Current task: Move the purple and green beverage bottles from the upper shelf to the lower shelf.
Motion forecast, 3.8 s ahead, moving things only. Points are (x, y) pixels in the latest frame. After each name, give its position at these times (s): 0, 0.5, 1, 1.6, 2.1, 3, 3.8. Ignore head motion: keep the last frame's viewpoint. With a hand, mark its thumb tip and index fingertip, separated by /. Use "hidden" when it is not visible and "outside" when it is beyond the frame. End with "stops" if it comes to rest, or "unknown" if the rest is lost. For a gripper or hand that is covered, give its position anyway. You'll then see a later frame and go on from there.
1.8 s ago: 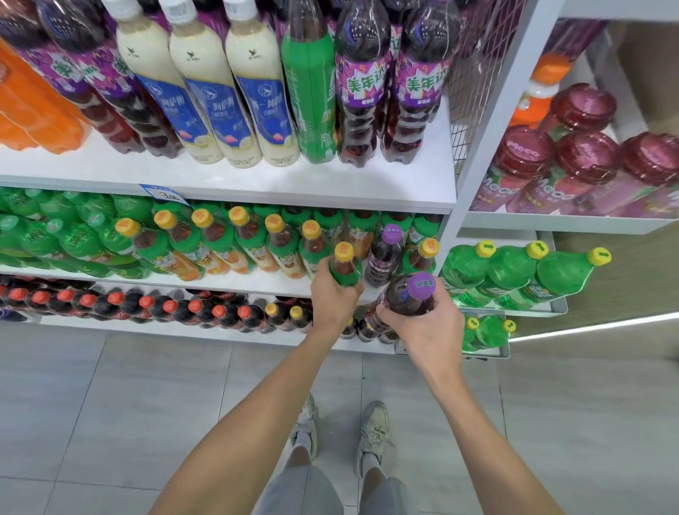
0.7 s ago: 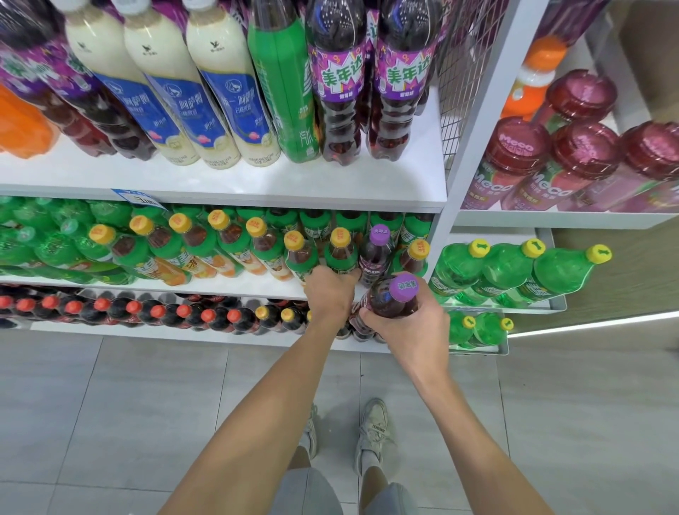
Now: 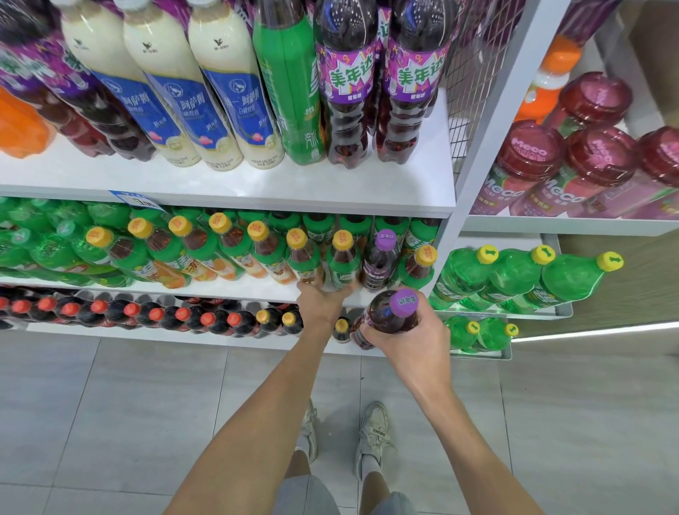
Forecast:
purple grape soda bottle: (384, 315) (383, 312) (377, 308) (375, 299) (380, 282) (386, 234) (387, 244)
green-label bottle with yellow cap: (290, 83) (290, 83) (290, 83) (290, 83) (294, 70) (303, 93) (311, 117)
left hand: (357, 282)/(319, 286) (353, 277)/(309, 273) (351, 276)/(310, 272) (302, 267)/(289, 256) (283, 14)/outside (320, 65)/(279, 37) (346, 122)/(295, 104)
right hand: (362, 328)/(389, 299) (362, 325)/(387, 296) (356, 319)/(380, 290) (350, 311)/(385, 271) (349, 290)/(383, 253) (350, 236)/(387, 190) (353, 252)/(392, 215)

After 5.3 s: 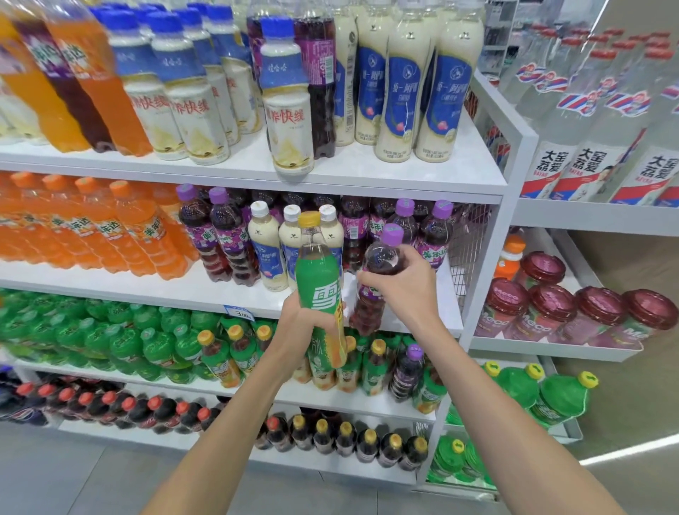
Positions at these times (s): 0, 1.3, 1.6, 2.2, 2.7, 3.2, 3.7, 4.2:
purple grape soda bottle: (378, 278) (360, 246) stops
green-label bottle with yellow cap: (320, 289) (315, 299) (313, 301) (314, 305) (312, 306) (328, 313) (350, 331) (352, 351)
left hand: (331, 338)/(333, 315) (323, 338)/(320, 320) (323, 341)/(319, 325) (321, 344)/(313, 326) (319, 346)/(314, 326) (335, 361)/(330, 341) (358, 382)/(352, 358) (361, 399)/(357, 378)
right hand: (357, 273)/(376, 257) (344, 250)/(377, 243) (350, 242)/(368, 255) (345, 273)/(361, 294) (349, 276)/(369, 284) (362, 293)/(376, 289) (409, 360)/(426, 349) (402, 379)/(415, 364)

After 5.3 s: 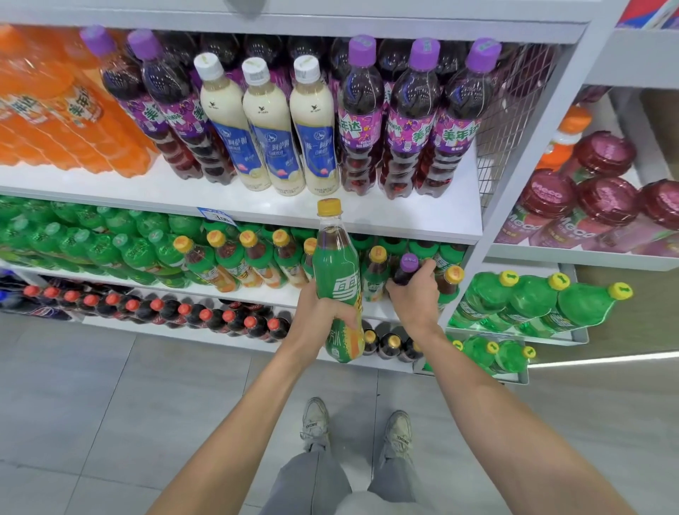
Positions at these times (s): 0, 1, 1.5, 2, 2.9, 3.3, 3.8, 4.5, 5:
green-label bottle with yellow cap: (338, 279) (346, 284) (367, 291) (399, 290) (398, 291) (397, 283) (328, 268) stops
purple grape soda bottle: (404, 276) (438, 334) (499, 349) (533, 336) (514, 331) (512, 329) (517, 323) (516, 318) (532, 312)
left hand: (353, 328)/(347, 309) (365, 344)/(360, 316) (399, 338)/(378, 293) (425, 320)/(404, 292) (422, 307)/(399, 291) (417, 302)/(400, 295) (438, 322)/(426, 322) (437, 307)/(426, 313) (430, 312)/(413, 301)
right hand: (392, 286)/(418, 271) (424, 316)/(444, 293) (468, 317)/(485, 287) (493, 311)/(508, 286) (478, 326)/(490, 303) (475, 327)/(489, 302) (479, 322)/(494, 298) (479, 316)/(493, 291) (478, 300)/(498, 274)

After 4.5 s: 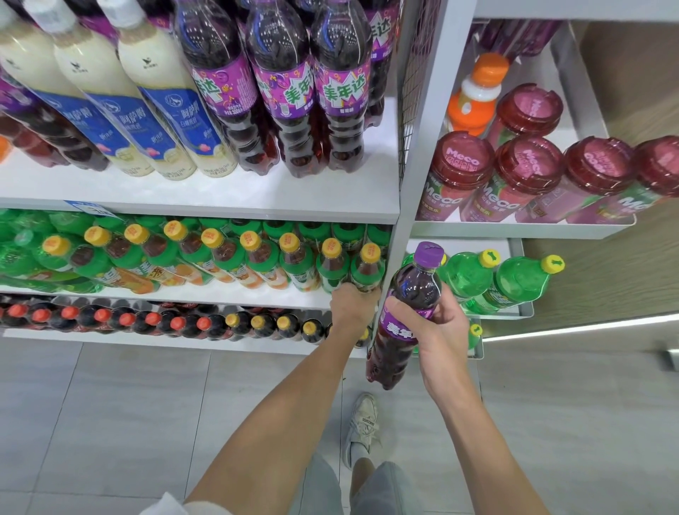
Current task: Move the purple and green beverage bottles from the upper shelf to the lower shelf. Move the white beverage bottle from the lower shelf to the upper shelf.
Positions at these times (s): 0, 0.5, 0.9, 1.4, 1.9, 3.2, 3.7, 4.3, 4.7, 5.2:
purple grape soda bottle: (404, 315) (393, 316) (360, 349) (226, 351) outside outside outside outside outside outside
white-capped milk tea bottle: (80, 103) (80, 103) (80, 103) (80, 103) (80, 103) (75, 90) (69, 101) (9, 120) outside outside
left hand: (368, 294)/(359, 302) (352, 303)/(338, 291) (307, 305)/(291, 282) (224, 256)/(202, 220) (42, 182)/(36, 147) (86, 102)/outside (79, 100)/(0, 38) (1, 94)/outside outside outside
right hand: (387, 309)/(406, 277) (373, 294)/(395, 262) (342, 292)/(363, 252) (236, 292)/(278, 212) (81, 211)/(124, 165) (81, 186)/(132, 132) (86, 192)/(150, 136) (32, 132)/(82, 78) outside outside

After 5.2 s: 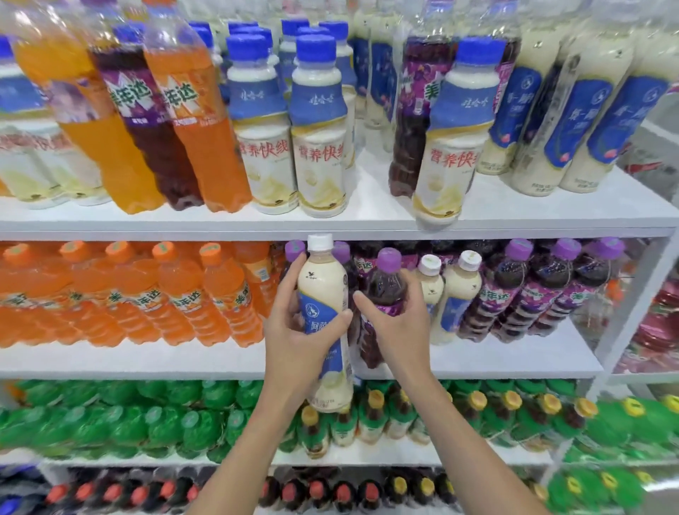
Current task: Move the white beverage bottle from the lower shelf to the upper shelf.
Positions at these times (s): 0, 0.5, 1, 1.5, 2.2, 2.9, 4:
purple grape soda bottle: (382, 306) (372, 291) (375, 296) (376, 294) (380, 289) stops
white-capped milk tea bottle: (325, 323) (319, 316) (317, 316) (318, 308) (341, 290) (523, 210) (574, 118)
left hand: (346, 314)/(306, 257) (341, 313)/(302, 257) (338, 313)/(298, 260) (339, 304)/(297, 252) (369, 286)/(330, 223) (546, 216)/(510, 140) (601, 114)/(553, 48)
right hand: (357, 293)/(386, 269) (347, 288)/(387, 262) (357, 317)/(384, 315) (366, 325)/(392, 314) (367, 347)/(381, 321) (449, 327)/(454, 323) (598, 270)/(593, 243)

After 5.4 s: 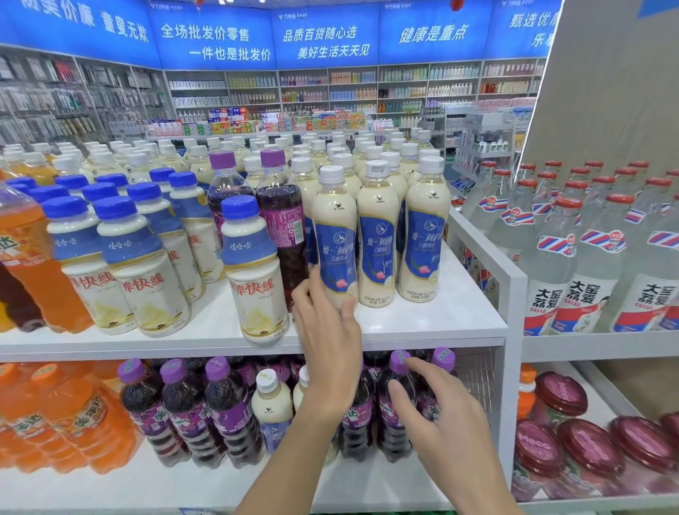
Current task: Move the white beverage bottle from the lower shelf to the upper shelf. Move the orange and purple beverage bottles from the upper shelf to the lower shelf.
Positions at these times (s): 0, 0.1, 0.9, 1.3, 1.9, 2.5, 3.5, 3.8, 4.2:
white drink bottle with blue cap: (254, 271) (254, 271) (254, 271) (254, 271) (253, 269) (250, 284) (94, 408) outside outside
left hand: (347, 299)/(317, 268) (345, 297)/(317, 268) (342, 303)/(316, 265) (290, 305)/(281, 289) (284, 281)/(235, 258) (285, 292)/(249, 273) (98, 369)/(102, 371) outside outside
right hand: (392, 388)/(397, 360) (390, 386)/(395, 358) (382, 403)/(389, 373) (367, 416)/(373, 388) (345, 422)/(353, 390) (335, 414)/(344, 380) (217, 455)/(228, 416) (89, 464)/(123, 420) outside/(25, 398)

